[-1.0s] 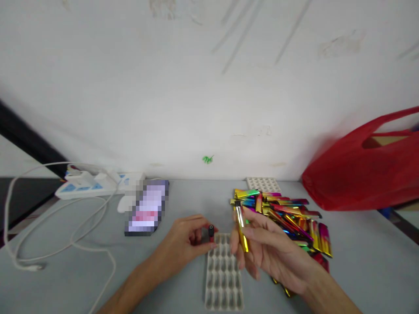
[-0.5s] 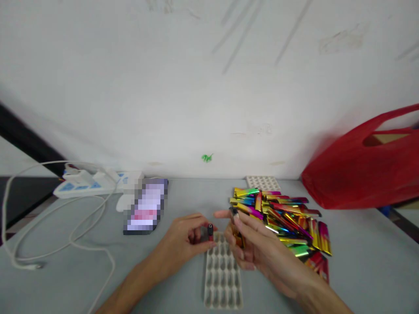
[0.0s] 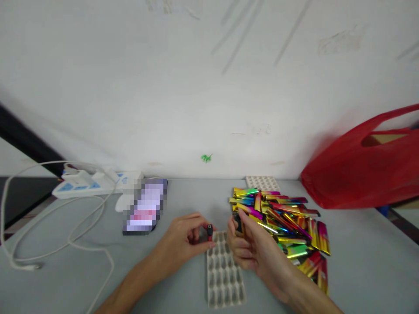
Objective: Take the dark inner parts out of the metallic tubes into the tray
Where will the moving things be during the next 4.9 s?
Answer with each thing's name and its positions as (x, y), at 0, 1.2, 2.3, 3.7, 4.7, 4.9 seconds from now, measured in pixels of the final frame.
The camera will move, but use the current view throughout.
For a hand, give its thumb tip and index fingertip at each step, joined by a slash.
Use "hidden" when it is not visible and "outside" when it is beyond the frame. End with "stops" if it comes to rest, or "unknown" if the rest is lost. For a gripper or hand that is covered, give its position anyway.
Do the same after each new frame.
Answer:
gold metallic tube with black top: (238, 225) (234, 234) (239, 230) (236, 228) (219, 232) (219, 232)
left hand: (215, 245)/(213, 237) (216, 243)/(214, 234) (217, 244)/(212, 236) (214, 243)/(211, 231) (215, 242)/(206, 242) (215, 241)/(206, 241)
right hand: (237, 210)/(232, 232) (239, 209)/(228, 233) (236, 222)/(245, 246) (238, 213)/(224, 226) (218, 237)/(212, 234) (217, 238)/(211, 234)

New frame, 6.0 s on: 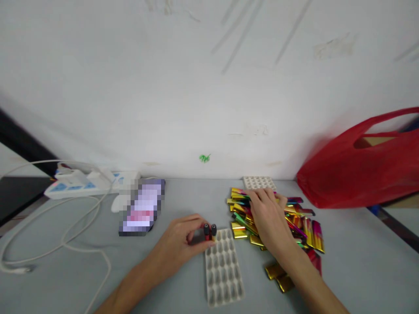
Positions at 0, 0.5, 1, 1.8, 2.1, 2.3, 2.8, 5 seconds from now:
green-gold metallic tube with black top: (244, 192) (244, 195) (250, 213) (232, 227) (234, 226) (240, 224) (234, 226) (221, 226)
left hand: (215, 242)/(207, 241) (214, 242)/(205, 244) (212, 238)/(202, 240) (212, 237)/(197, 242) (212, 237)/(200, 240) (213, 237)/(198, 240) (213, 237)/(202, 239) unknown
right hand: (253, 201)/(243, 193) (243, 198)/(241, 194) (250, 193)/(244, 206) (233, 207)/(229, 241) (231, 212)/(236, 241) (238, 215)/(243, 239) (233, 210)/(233, 242) (215, 230)/(212, 225)

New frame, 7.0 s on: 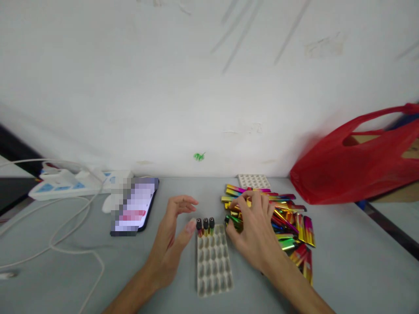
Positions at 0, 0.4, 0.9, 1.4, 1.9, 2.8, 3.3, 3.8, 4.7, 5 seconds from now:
green-gold metallic tube with black top: (234, 222) (233, 217) (236, 216) (235, 218) (236, 219) (236, 222) (229, 220) (224, 220) (223, 221) (222, 224)
left hand: (192, 216)/(196, 204) (192, 215)/(197, 207) (215, 234)/(211, 207) (212, 234)/(210, 230) stops
right hand: (235, 219)/(232, 208) (230, 216)/(228, 213) (236, 199)/(229, 210) (234, 203)/(238, 231) (235, 204)/(241, 232) (233, 213)/(239, 235) (230, 210)/(222, 217) (224, 215)/(218, 212) (224, 213)/(219, 212) (221, 218)/(216, 218)

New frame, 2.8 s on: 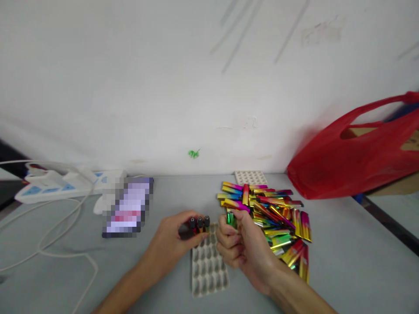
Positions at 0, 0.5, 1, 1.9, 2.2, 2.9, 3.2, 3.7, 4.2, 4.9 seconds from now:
green-gold metallic tube with black top: (230, 220) (223, 218) (218, 219) (218, 219) stops
red-gold metallic tube with black top: (245, 194) (245, 194) (245, 194) (245, 194) (245, 194) (245, 194) (242, 192) (240, 193) (239, 194) (229, 199)
right hand: (226, 211)/(233, 234) (223, 209)/(215, 215) (217, 213)/(212, 211) (218, 211)/(212, 211) (215, 217)/(210, 217) (243, 200)/(241, 197) (242, 200)/(240, 194) (241, 201)/(238, 195) (241, 201)/(236, 199) (232, 200)/(234, 188)

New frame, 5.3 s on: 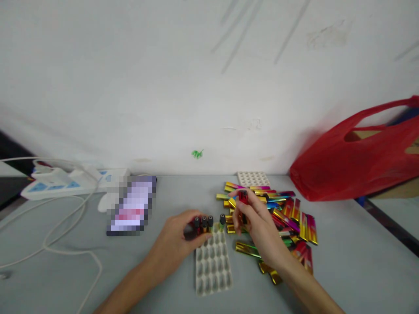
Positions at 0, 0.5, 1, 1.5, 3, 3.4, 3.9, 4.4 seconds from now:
red-gold metallic tube with black top: (244, 208) (237, 213) (237, 215) (237, 213) (242, 213) (244, 210) stops
right hand: (235, 199)/(229, 194) (235, 196)/(233, 220) (238, 195)/(232, 213) (238, 195)/(231, 213) (242, 193)/(235, 207) (242, 195)/(243, 219) (240, 199)/(249, 224) (239, 203)/(249, 223)

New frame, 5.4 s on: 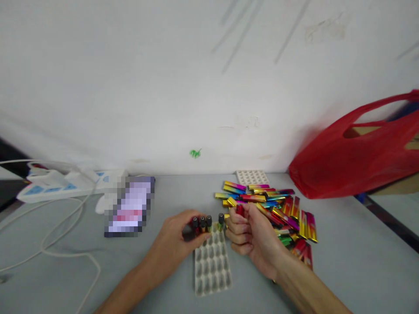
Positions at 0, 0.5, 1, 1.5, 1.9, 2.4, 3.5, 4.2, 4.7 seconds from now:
red-gold metallic tube with black top: (240, 212) (242, 205) (236, 221) (237, 223) (225, 227) (218, 222) (215, 222) stops
left hand: (209, 233)/(208, 227) (209, 233)/(208, 227) (209, 233)/(208, 226) (209, 233)/(207, 228) (208, 233)/(208, 228) (209, 232)/(207, 229) (210, 233)/(211, 221) (209, 235)/(210, 216) (209, 234)/(211, 216)
right hand: (234, 203)/(244, 223) (249, 190)/(239, 194) (234, 205)/(222, 204) (237, 198)/(226, 201) (224, 214)/(225, 208) (211, 227)/(213, 216) (215, 221)/(213, 209) (239, 207)/(230, 202) (232, 212)/(221, 206)

